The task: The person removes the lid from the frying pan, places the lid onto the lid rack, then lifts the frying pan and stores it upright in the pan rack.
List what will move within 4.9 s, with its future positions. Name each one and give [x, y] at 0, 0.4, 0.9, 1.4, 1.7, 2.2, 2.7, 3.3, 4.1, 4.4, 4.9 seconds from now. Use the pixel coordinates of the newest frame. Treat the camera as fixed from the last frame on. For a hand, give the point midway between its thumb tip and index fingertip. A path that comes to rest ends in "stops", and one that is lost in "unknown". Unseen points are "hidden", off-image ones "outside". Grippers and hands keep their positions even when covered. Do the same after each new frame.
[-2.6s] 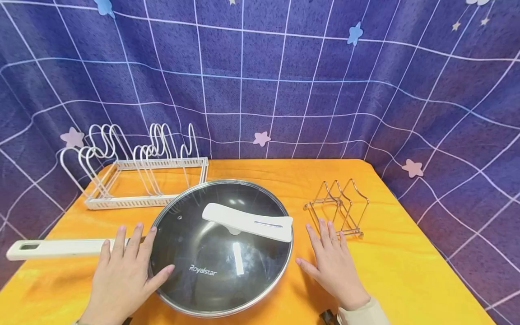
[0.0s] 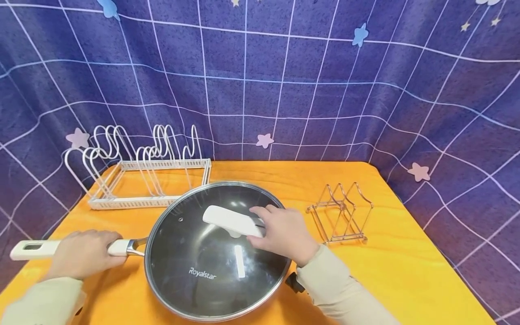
glass lid with white handle: [219, 249] [219, 249] [219, 249] [219, 249] [219, 249] [220, 249] [221, 249] [221, 249] [222, 249] [224, 247] [231, 232]
right hand: [245, 224] [247, 229] [248, 229] [244, 230] [241, 231] [243, 228] [244, 229] [245, 230] [247, 231] [249, 229] [257, 224]

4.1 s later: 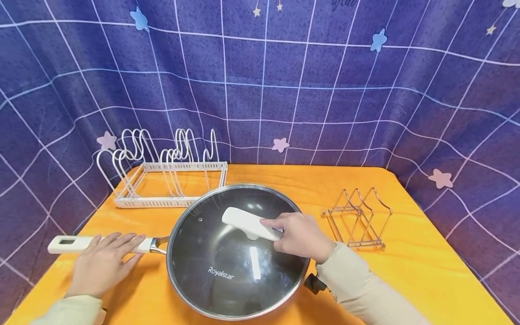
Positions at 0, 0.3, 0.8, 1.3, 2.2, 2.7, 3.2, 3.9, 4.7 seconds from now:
glass lid with white handle: [239, 249] [241, 247] [249, 233] [257, 221] [300, 189] [333, 185] [363, 189] [409, 197] [436, 194]
left hand: [137, 246] [136, 247] [137, 247] [139, 247] [136, 246] [192, 225] [234, 220] [270, 207] [297, 218]
right hand: [264, 231] [266, 230] [275, 225] [285, 223] [325, 207] [351, 203] [380, 207] [423, 215] [442, 212]

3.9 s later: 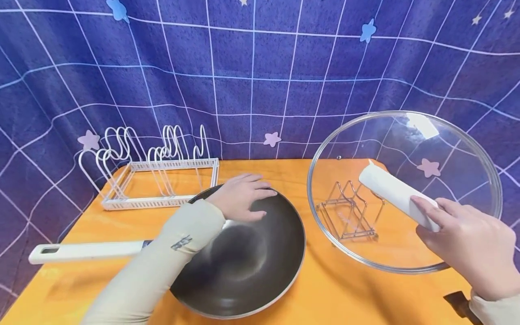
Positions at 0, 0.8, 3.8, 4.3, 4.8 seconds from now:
glass lid with white handle: [402, 190] [428, 186] [478, 192] [475, 187] [473, 183]
left hand: [264, 204] [291, 213] [349, 195] [352, 199] [347, 205]
right hand: [416, 207] [434, 204] [499, 198] unknown

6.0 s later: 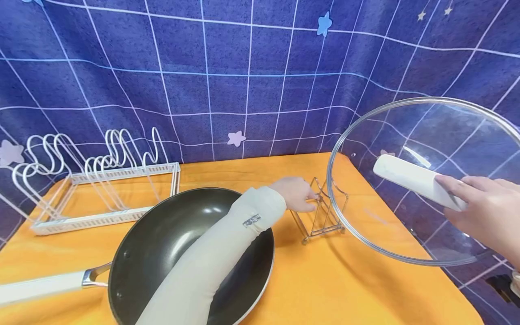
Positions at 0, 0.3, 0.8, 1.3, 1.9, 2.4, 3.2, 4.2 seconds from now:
glass lid with white handle: [427, 181] [426, 180] [419, 181] [408, 183] [402, 185] [393, 188] [390, 187] [385, 185]
right hand: [438, 191] [433, 188] [423, 187] [414, 193] [404, 188] [393, 193] [391, 193] [386, 188]

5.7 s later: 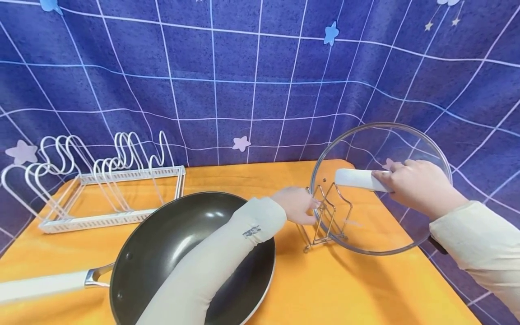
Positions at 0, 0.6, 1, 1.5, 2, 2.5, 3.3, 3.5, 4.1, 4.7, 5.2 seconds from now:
left hand: [312, 212] [311, 213] [310, 214] [312, 213] [312, 213] [299, 212] [230, 216] [217, 232] [180, 259] [121, 260] [109, 264]
right hand: [377, 184] [374, 184] [376, 186] [371, 193] [370, 194] [361, 199] [315, 256] [303, 258] [267, 252] [263, 259] [262, 259]

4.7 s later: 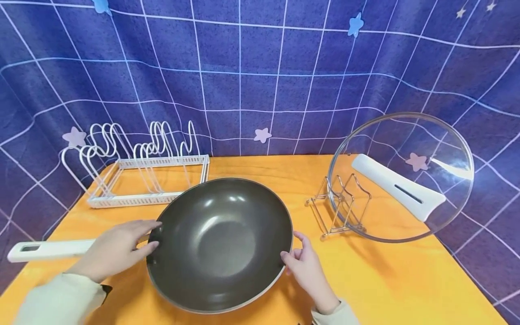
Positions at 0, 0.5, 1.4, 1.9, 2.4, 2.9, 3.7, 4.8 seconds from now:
black frying pan with white handle: [220, 244] [221, 242] [229, 234] [233, 225] [234, 226] [242, 207] [245, 198] [250, 181]
left hand: [156, 233] [145, 237] [144, 234] [151, 230] [132, 240] [142, 229] [145, 238] [154, 242]
right hand: [281, 242] [280, 243] [288, 238] [291, 226] [291, 228] [297, 207] [292, 213] [295, 186]

